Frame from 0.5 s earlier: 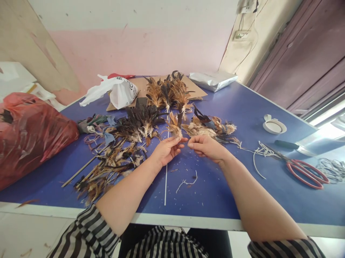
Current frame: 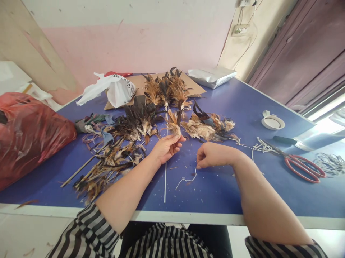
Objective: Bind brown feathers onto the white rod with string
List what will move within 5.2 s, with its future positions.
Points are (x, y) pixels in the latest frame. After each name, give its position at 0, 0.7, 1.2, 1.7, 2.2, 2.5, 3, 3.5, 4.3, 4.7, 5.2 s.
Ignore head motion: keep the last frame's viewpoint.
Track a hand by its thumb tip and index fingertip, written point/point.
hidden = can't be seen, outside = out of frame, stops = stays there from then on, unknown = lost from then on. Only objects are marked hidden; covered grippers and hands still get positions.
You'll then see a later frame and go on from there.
small brown feather bundle: (176, 124) (183, 132) (182, 128) (182, 128) (182, 128) (182, 128) (180, 128) (181, 128) (183, 131) (189, 150) (196, 134)
short thin white string: (187, 180) (191, 143) (189, 141) (190, 139) (194, 134) (194, 137) (190, 139) (190, 137) (183, 143) (191, 146) (202, 150)
left hand: (180, 137)/(182, 137) (185, 144)/(188, 143) (184, 142)/(188, 141) (184, 142)/(188, 143) (183, 143)/(187, 143) (183, 143)/(186, 144) (181, 142)/(184, 142) (182, 143)/(184, 144) (183, 144)/(182, 148) (190, 157)/(185, 164) (191, 148)/(189, 154)
right hand: (199, 169)/(201, 168) (191, 139)/(192, 143) (189, 140)/(187, 139) (190, 139)/(188, 139) (198, 131)/(198, 133) (203, 126)/(202, 128) (194, 139)/(192, 140) (195, 137)/(192, 137) (189, 143)/(188, 145) (185, 148)/(185, 150) (194, 143)/(192, 144)

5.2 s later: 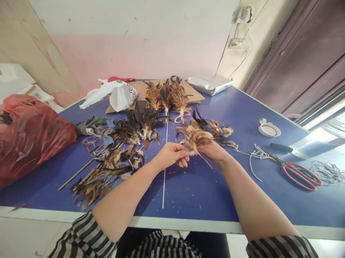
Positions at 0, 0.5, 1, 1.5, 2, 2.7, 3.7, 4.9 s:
small brown feather bundle: (195, 139) (184, 134) (187, 147) (187, 133) (184, 138) (181, 142) (180, 147) (183, 146)
short thin white string: (201, 156) (181, 145) (183, 145) (186, 144) (180, 148) hidden (178, 158) hidden
left hand: (190, 153)/(188, 159) (181, 143)/(181, 147) (184, 155)/(183, 162) (186, 145)/(186, 150) (183, 145)/(182, 149) (182, 150)/(181, 152) (174, 158)/(180, 157) (185, 156)/(181, 159)
right hand: (193, 148)/(191, 149) (185, 147)/(183, 150) (186, 148)/(186, 150) (190, 145)/(189, 147) (184, 147)/(182, 151) (186, 151)/(182, 155) (184, 156)/(183, 161) (186, 159)/(187, 164)

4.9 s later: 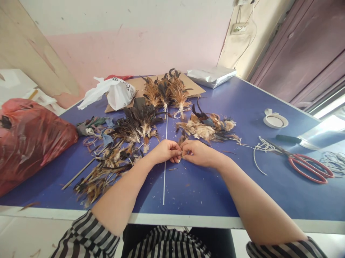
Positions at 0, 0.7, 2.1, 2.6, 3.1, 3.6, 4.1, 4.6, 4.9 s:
small brown feather bundle: (182, 142) (179, 141) (179, 141) (180, 140) (180, 139) (182, 142) (181, 144) (179, 148) (179, 149)
left hand: (185, 152)/(181, 155) (186, 154)/(183, 158) (183, 151)/(181, 153) (181, 155)/(179, 154) (180, 157)/(181, 156) (179, 157)/(182, 157) (179, 156)/(182, 157) (176, 154)/(179, 156) (174, 158)/(177, 160)
right hand: (186, 156)/(187, 160) (182, 147)/(183, 150) (183, 154)/(182, 156) (187, 157)/(185, 160) (186, 153)/(179, 153) (184, 155)/(181, 156) (182, 154)/(180, 156) (184, 155)/(182, 156) (186, 155)/(184, 154)

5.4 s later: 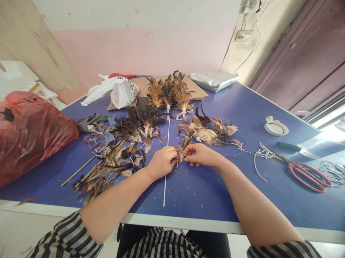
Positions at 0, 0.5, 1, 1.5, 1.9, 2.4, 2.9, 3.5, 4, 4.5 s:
small brown feather bundle: (182, 150) (182, 147) (181, 147) (180, 138) (156, 121) (140, 119) stops
short thin white string: (182, 158) (181, 157) (182, 156) (178, 152) (160, 131) hidden hidden hidden hidden hidden
thick white cord: (256, 168) (256, 168) (256, 168) (256, 168) (256, 168) (256, 168) (256, 168) (257, 163) (191, 149) (179, 152)
left hand: (175, 159)/(177, 162) (174, 160)/(176, 164) (175, 160)/(175, 162) (178, 151)/(176, 155) (160, 133)/(160, 137) (162, 138)/(165, 139) (167, 142)/(169, 143) (174, 147)/(174, 148) (189, 151)/(194, 156) (184, 151)/(187, 156)
right hand: (186, 160)/(185, 158) (187, 158)/(188, 158) (187, 157)/(189, 158) (182, 154)/(181, 155) (182, 150)/(179, 148) (211, 134)/(209, 137) (207, 134)/(208, 140) (262, 173)/(264, 176) (199, 165)/(197, 168) (184, 144)/(184, 145)

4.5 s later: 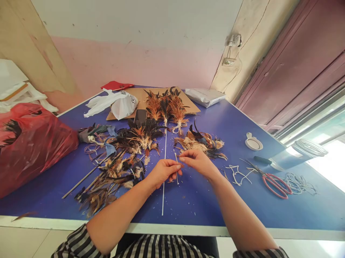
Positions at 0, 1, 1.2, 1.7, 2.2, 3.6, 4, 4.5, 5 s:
thick white cord: (177, 166) (176, 173) (176, 169) (174, 165) (173, 162) (180, 163) stops
left hand: (182, 166)/(183, 170) (180, 162)/(181, 166) (178, 160)/(178, 164) (174, 157)/(175, 161) (172, 155)/(172, 159) (179, 163)/(179, 170) (181, 167)/(178, 171) (181, 169)/(179, 172) (180, 174)/(182, 174)
right hand: (182, 159)/(181, 159) (181, 161)/(179, 162) (181, 161)/(179, 161) (180, 160)/(179, 161) (181, 164)/(182, 164) (184, 155)/(186, 159) (187, 154)/(190, 158) (186, 154)/(190, 159) (183, 156)/(185, 160)

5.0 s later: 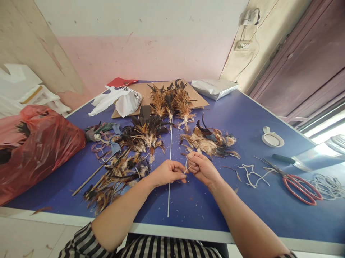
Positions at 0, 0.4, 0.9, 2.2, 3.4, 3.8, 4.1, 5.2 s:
thick white cord: (187, 165) (187, 164) (185, 162) (182, 160) (181, 159) stops
left hand: (186, 175)/(188, 175) (185, 172)/(187, 173) (186, 166)/(188, 170) (183, 163)/(182, 167) (179, 159)/(179, 160) (180, 159)/(178, 161) (178, 158)/(177, 159) (177, 156)/(176, 158)
right hand: (189, 156)/(192, 159) (189, 155)/(191, 158) (189, 154)/(190, 158) (183, 160)/(184, 163) (183, 160)/(185, 160) (184, 159)/(186, 160) stops

